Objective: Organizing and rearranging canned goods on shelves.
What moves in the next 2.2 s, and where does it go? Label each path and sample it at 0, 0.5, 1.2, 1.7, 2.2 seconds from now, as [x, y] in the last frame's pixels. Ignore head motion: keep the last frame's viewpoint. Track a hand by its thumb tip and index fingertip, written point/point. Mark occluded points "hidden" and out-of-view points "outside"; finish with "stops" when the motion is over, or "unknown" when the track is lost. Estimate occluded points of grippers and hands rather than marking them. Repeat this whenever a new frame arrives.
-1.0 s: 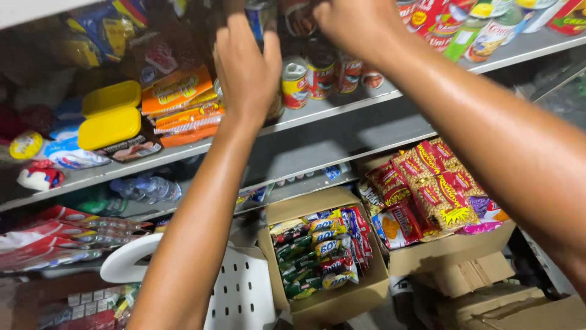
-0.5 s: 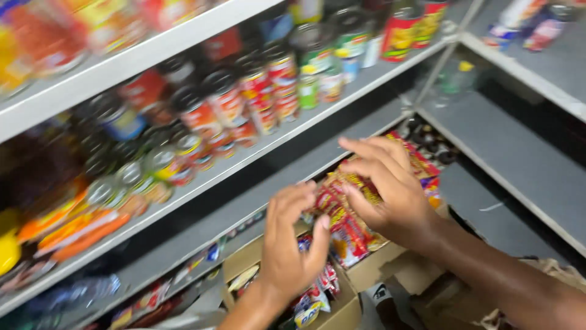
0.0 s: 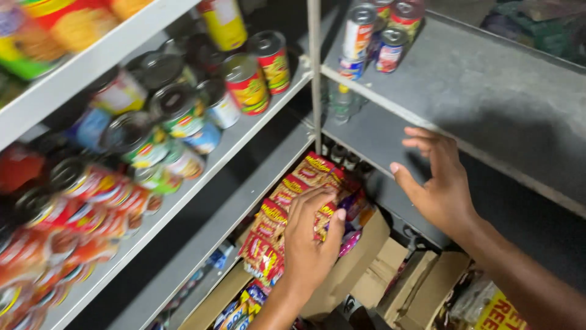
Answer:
white-orange Uni can stacked on a small blue can: [357, 41] [349, 41] [360, 36] [270, 117] [120, 257]
blue-labeled can with gold pull-tab lid: [391, 50] [389, 48] [403, 50] [321, 114] outside
left hand: [339, 212]/[328, 193] [379, 62]/[337, 29] [380, 44]/[352, 14] [276, 138]/[244, 109] outside
right hand: [395, 167]/[406, 144] [382, 73]/[412, 27] [394, 62]/[417, 39] [311, 136]/[314, 92] outside

